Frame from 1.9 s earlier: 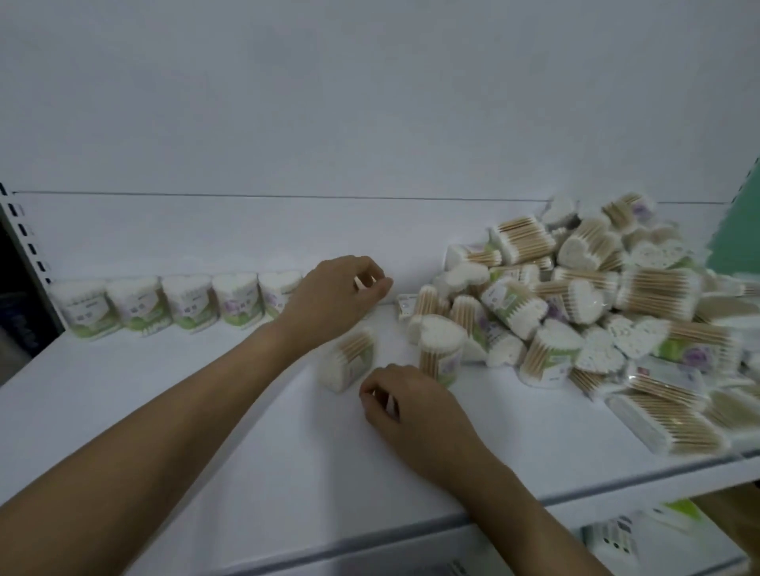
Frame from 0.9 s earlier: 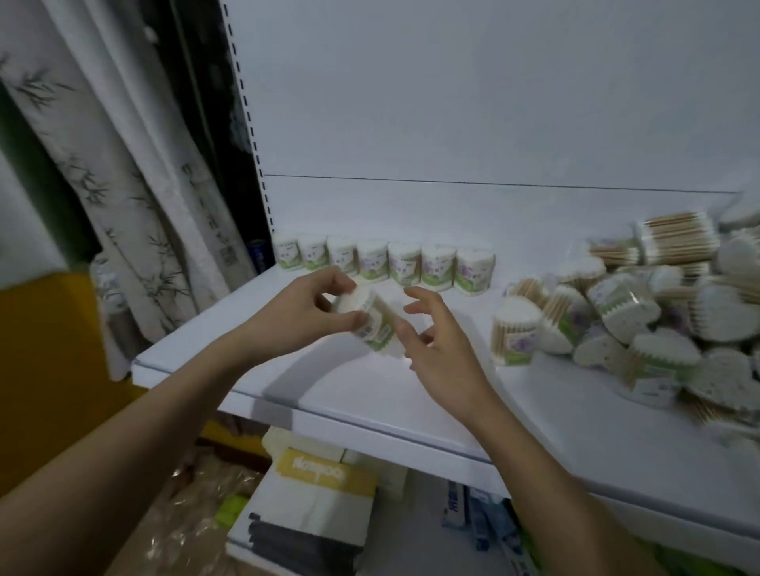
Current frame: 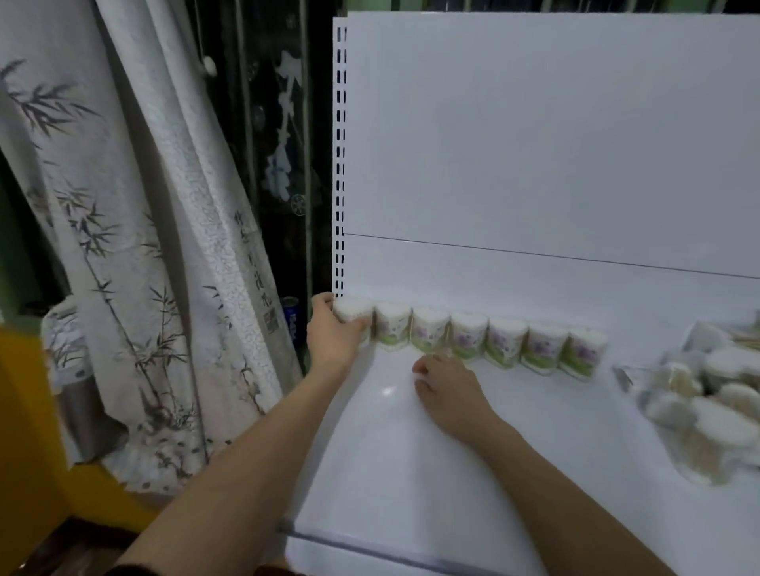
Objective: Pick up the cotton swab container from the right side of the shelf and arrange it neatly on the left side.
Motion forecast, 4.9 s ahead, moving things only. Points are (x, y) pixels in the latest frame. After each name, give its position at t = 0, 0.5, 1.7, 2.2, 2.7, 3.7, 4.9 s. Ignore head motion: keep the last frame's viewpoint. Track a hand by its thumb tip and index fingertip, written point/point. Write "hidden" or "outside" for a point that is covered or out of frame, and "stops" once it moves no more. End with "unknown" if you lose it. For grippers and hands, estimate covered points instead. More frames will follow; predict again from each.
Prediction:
heart-shaped cotton swab container: (716, 442) (716, 442) (716, 442) (703, 436) (683, 429) (353, 362) (354, 339)
left hand: (370, 317)/(336, 295) (368, 327)/(342, 304) (596, 348)/(590, 345) (755, 445)/(714, 402) (715, 431)/(713, 401) (360, 368)/(350, 339) (357, 346)/(335, 313)
right hand: (419, 376)/(414, 367) (420, 384)/(412, 379) (638, 370)/(638, 391) outside outside/(740, 430) (433, 390)/(438, 373) (446, 383)/(442, 380)

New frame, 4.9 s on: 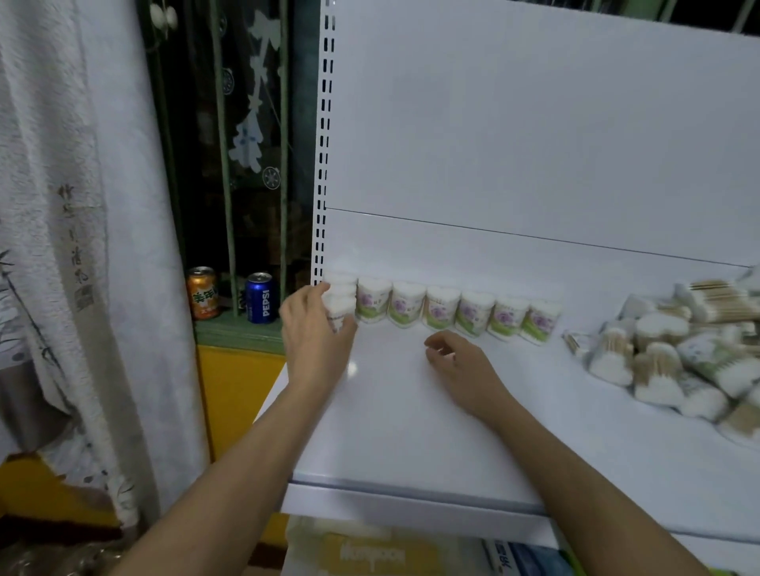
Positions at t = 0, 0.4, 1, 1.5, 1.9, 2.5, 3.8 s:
heart-shaped cotton swab container: outside outside outside outside outside (621, 301) (383, 313)
left hand: (348, 316)/(325, 285) (515, 318)/(510, 309) outside outside outside (673, 300)/(682, 268) (379, 364)/(389, 314)
right hand: (430, 349)/(426, 347) (548, 337)/(546, 354) outside outside outside (688, 293)/(659, 265) (441, 359)/(434, 342)

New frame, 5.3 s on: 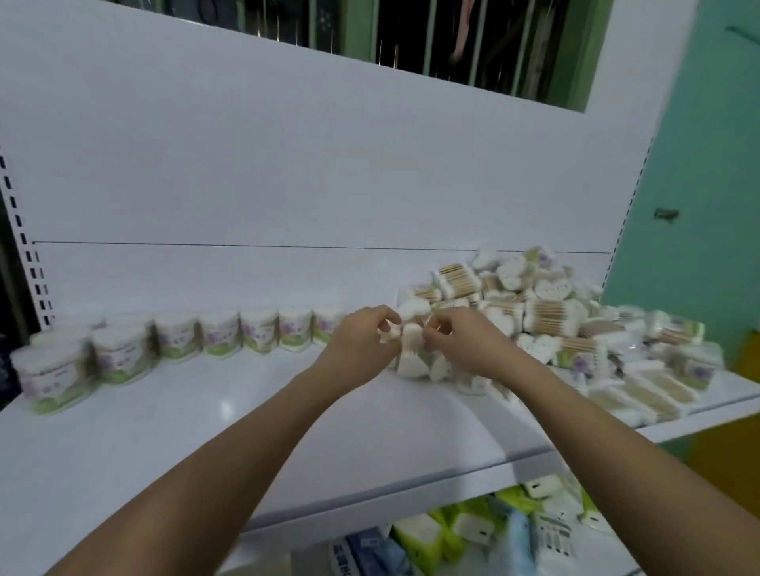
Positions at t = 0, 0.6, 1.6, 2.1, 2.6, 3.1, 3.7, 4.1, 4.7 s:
heart-shaped cotton swab container: hidden (452, 324) (397, 307) (250, 356) (139, 379) (115, 369) stops
heart-shaped cotton swab container: (471, 380) (471, 380) (471, 380) (471, 380) (471, 380) (471, 380) (471, 380) (471, 380) (470, 364)
left hand: (397, 339)/(400, 322) (470, 336)/(454, 299) (433, 333)/(394, 273) (238, 352)/(238, 331) (124, 379)/(123, 357) (95, 428)/(116, 366) (151, 411)/(164, 384) (324, 367)/(338, 357) (493, 367)/(482, 340)
right hand: (426, 330)/(431, 347) (493, 317)/(502, 329) (424, 301)/(421, 303) (270, 362)/(265, 355) (206, 390)/(197, 386) (209, 395)/(197, 393) (214, 373)/(208, 379) (341, 354)/(342, 370) (520, 353)/(527, 366)

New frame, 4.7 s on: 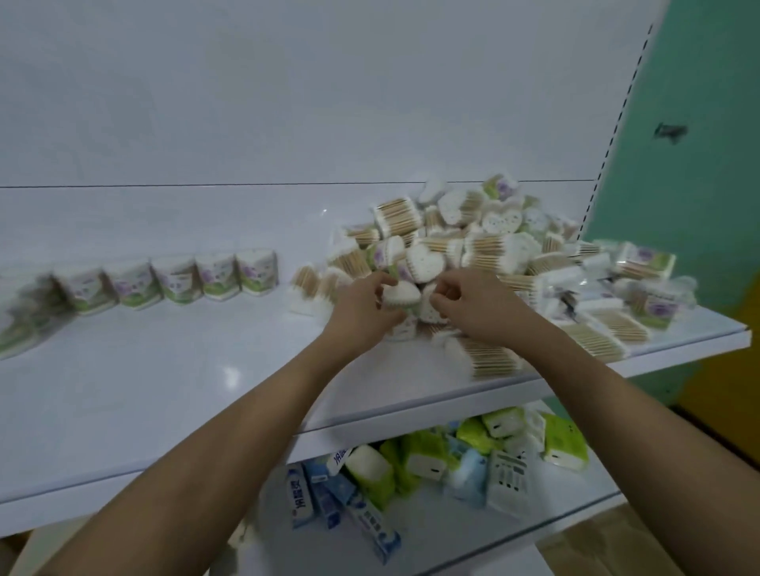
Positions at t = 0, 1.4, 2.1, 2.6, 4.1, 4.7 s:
heart-shaped cotton swab container: (401, 309) (121, 334) outside outside hidden hidden
left hand: (406, 311)/(398, 282) (121, 347)/(83, 287) outside outside (381, 277)/(382, 248) (427, 280)/(433, 242)
right hand: (431, 293)/(437, 308) (85, 336)/(105, 303) (65, 354)/(84, 338) (66, 354)/(83, 339) (416, 251)/(432, 267) (454, 254)/(466, 267)

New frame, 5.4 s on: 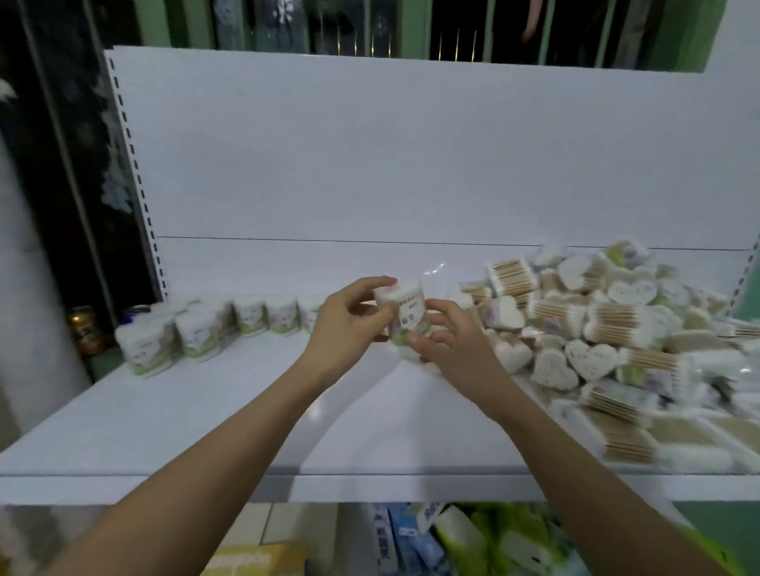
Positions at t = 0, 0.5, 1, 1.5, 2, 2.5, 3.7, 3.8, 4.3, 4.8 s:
heart-shaped cotton swab container: (405, 312) (181, 366) (118, 363) (122, 360) stops
heart-shaped cotton swab container: (436, 348) (436, 348) (436, 348) (436, 348) (436, 348) (436, 348) (385, 341) (365, 339) (166, 363) (81, 382)
left hand: (391, 306)/(397, 285) (194, 369)/(187, 331) (130, 374)/(105, 329) (137, 373)/(97, 323) (184, 362)/(190, 342) (401, 346)/(398, 334) (371, 363)/(373, 324) (363, 355)/(350, 311) (189, 371)/(163, 331) (113, 395)/(75, 349)
right hand: (406, 332)/(418, 303) (202, 394)/(218, 368) (234, 381)/(237, 383) (238, 381)/(238, 382) (259, 364)/(255, 373) (443, 329)/(455, 344) (395, 331)/(397, 318) (368, 333)/(377, 315) (197, 347)/(210, 342) (222, 388)/(228, 378)

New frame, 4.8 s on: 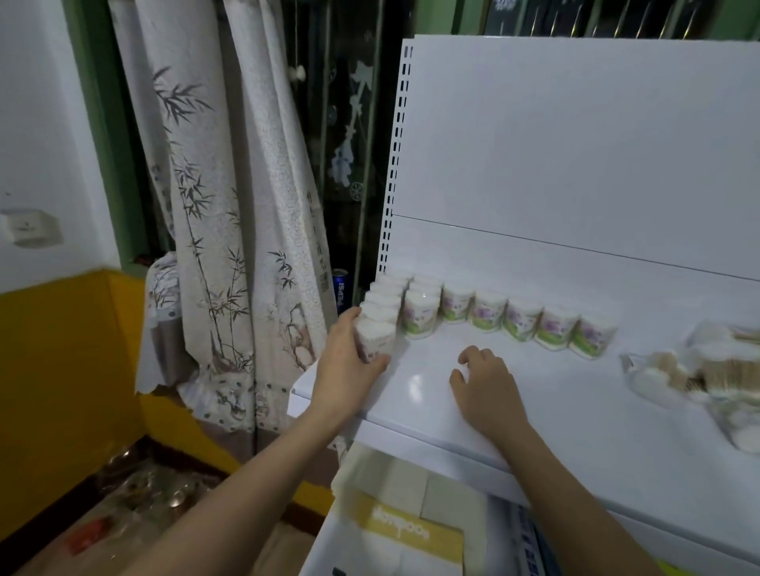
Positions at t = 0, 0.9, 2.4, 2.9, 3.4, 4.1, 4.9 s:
heart-shaped cotton swab container: (375, 340) (372, 336) (393, 340) stops
heart-shaped cotton swab container: (660, 378) (660, 378) (670, 376) (581, 341) (602, 351) (536, 335) (436, 329)
left hand: (387, 356)/(365, 308) (388, 351)/(350, 287) (680, 370)/(652, 363) (591, 331)/(572, 327) (608, 325)/(586, 323) (546, 339)/(533, 314) (433, 343)/(436, 314)
right hand: (459, 374)/(461, 365) (464, 371)/(462, 376) (754, 386)/(759, 401) (629, 360)/(616, 327) (623, 367)/(613, 351) (576, 382)/(564, 375) (471, 365)/(464, 349)

